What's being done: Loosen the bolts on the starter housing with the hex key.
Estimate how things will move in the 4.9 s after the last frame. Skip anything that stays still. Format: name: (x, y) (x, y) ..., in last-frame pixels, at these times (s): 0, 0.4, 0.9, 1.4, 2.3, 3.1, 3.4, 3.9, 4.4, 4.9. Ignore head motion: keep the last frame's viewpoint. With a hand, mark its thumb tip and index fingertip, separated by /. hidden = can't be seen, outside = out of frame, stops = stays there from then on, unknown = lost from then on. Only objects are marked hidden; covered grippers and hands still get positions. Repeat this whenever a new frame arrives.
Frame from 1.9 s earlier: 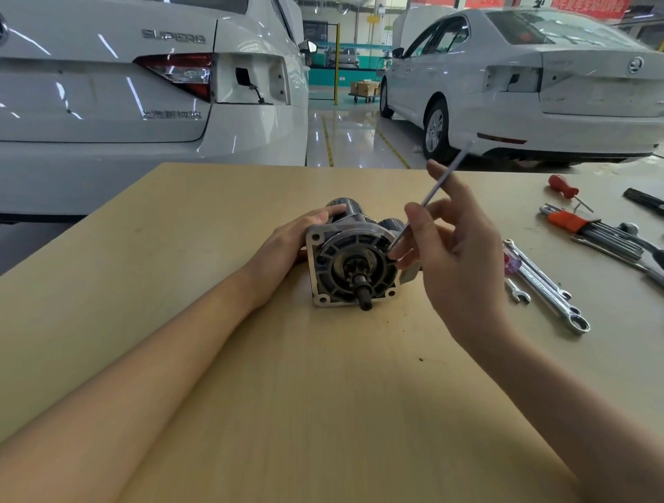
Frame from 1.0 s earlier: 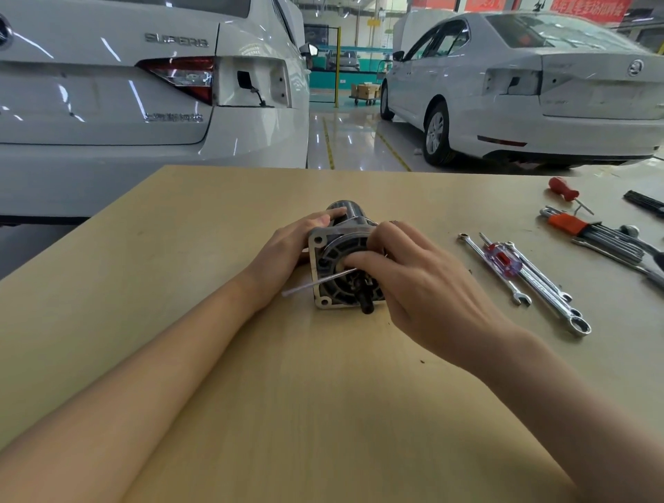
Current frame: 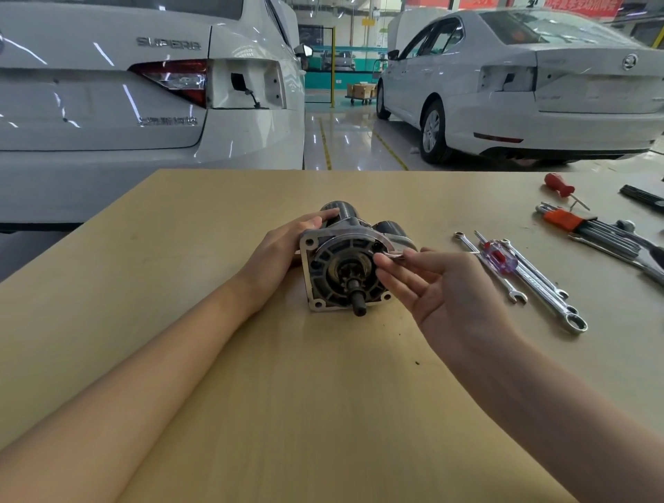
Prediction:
silver L-shaped hex key: (400, 255) (438, 244) (421, 202) (321, 268) (435, 208) (395, 255) (395, 255) (438, 238) (383, 190) (330, 281)
left hand: (319, 220)/(343, 213) (319, 221)/(343, 213) (314, 220)/(340, 211) (312, 221)/(338, 214) (359, 243)/(362, 219) (358, 242)/(357, 214) (357, 242)/(355, 214) (357, 244)/(357, 217) (291, 183)/(348, 216) (267, 184)/(339, 219)
right hand: (395, 264)/(406, 245) (396, 247)/(414, 236) (387, 237)/(403, 186) (379, 265)/(339, 253) (405, 240)/(412, 233) (387, 263)/(388, 247) (388, 263)/(387, 245) (395, 242)/(414, 235) (383, 238)/(381, 197) (379, 268)/(351, 262)

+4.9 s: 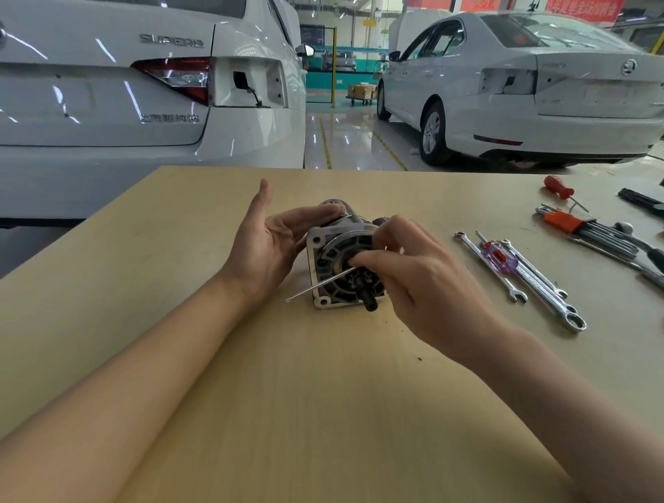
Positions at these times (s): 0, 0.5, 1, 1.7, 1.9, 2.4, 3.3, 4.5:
silver L-shaped hex key: (334, 277) (420, 198) (402, 251) (439, 248) (443, 231) (330, 251) (408, 194) (440, 253)
left hand: (273, 181)/(343, 217) (279, 184)/(344, 217) (281, 185)/(343, 218) (287, 189)/(340, 217) stops
right hand: (382, 265)/(355, 259) (408, 229)/(398, 225) (399, 257)/(402, 242) (397, 248)/(407, 237) (401, 238)/(413, 234) (383, 254)/(353, 230) (400, 232)/(395, 228) (394, 256)/(397, 240)

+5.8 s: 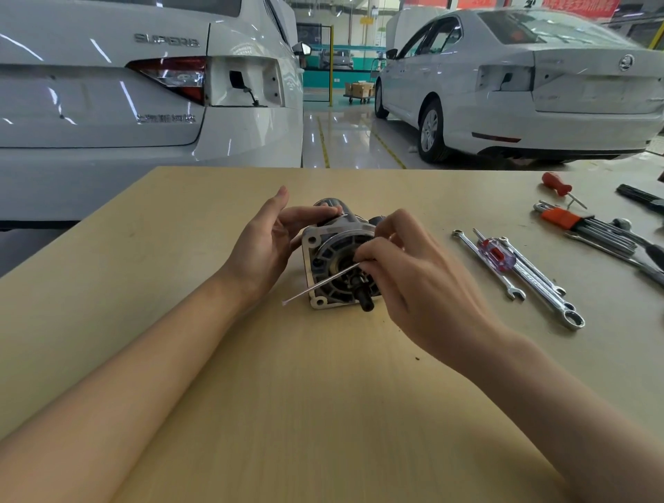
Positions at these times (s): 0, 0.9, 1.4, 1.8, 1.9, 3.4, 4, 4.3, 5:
silver L-shaped hex key: (332, 278) (425, 236) (427, 240) (395, 252) (395, 249) (331, 275) (432, 195) (437, 240) (435, 251)
right hand: (365, 262)/(365, 259) (403, 253)/(403, 240) (397, 252)/(404, 240) (393, 257)/(403, 246) (392, 256)/(402, 242) (381, 267)/(355, 255) (403, 223)/(398, 224) (413, 250)/(420, 229) (397, 258)/(407, 239)

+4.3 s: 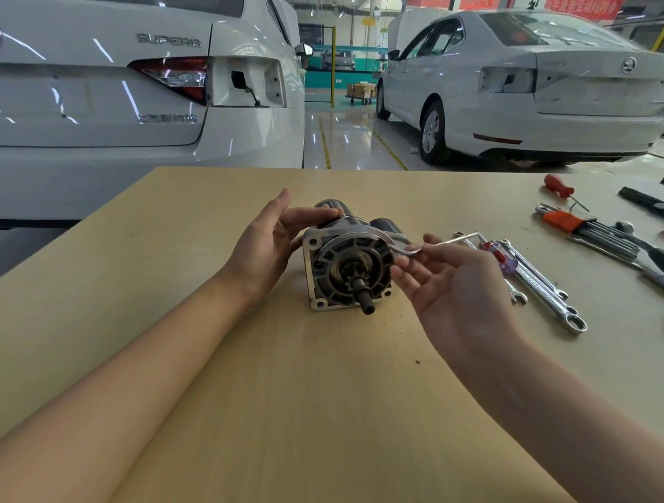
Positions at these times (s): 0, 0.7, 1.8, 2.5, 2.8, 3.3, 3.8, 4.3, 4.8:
silver L-shaped hex key: (439, 244) (436, 254) (332, 279) (435, 242) (436, 244) (434, 205) (327, 247) (335, 281) (437, 237)
left hand: (289, 193)/(337, 219) (288, 193)/(338, 218) (289, 193)/(339, 218) (290, 194)/(337, 217) (291, 193)/(338, 217) (289, 195)/(336, 217) (290, 195)/(337, 218) (306, 198)/(338, 215) (359, 258)/(362, 216)
right hand: (414, 253)/(421, 233) (398, 261)/(408, 242) (376, 271)/(354, 262) (402, 255)/(400, 241) (399, 257)/(400, 242) (397, 232)/(404, 229) (382, 257)/(351, 231) (368, 264)/(362, 264) (419, 246)/(421, 237)

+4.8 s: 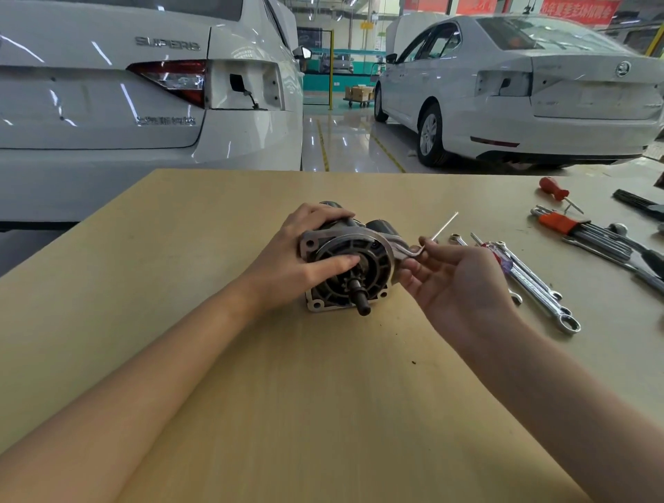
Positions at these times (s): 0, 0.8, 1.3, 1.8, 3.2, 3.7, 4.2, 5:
silver L-shaped hex key: (433, 239) (431, 243) (398, 203) (324, 266) (433, 218) (383, 194) (324, 266) (431, 230)
right hand: (415, 247)/(417, 239) (397, 246)/(393, 239) (385, 234)/(382, 207) (364, 263)/(342, 247) (397, 232)/(403, 233) (381, 242)/(379, 189) (359, 263)/(338, 248) (397, 240)/(411, 240)

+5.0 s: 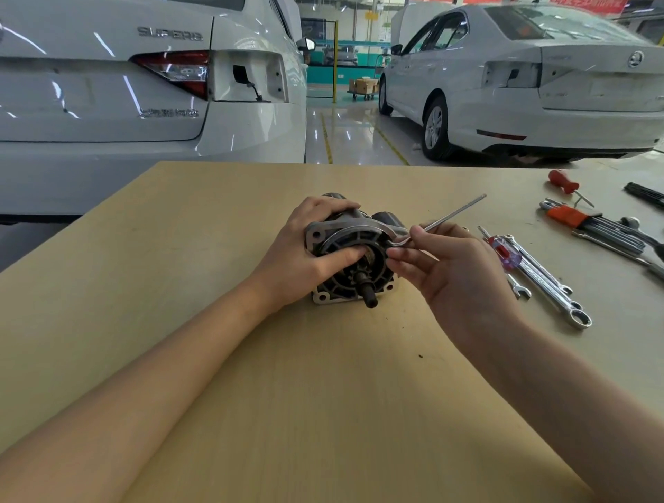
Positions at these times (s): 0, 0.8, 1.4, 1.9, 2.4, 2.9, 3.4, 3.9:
silver L-shaped hex key: (440, 221) (423, 192) (396, 182) (329, 250) (424, 202) (428, 226) (438, 228) (444, 229)
right hand: (405, 231)/(419, 231) (391, 227)/(396, 198) (385, 231)/(393, 230) (364, 258)/(364, 249) (398, 232)/(399, 226) (402, 240)/(410, 231) (405, 241)/(414, 232) (406, 232)/(418, 229)

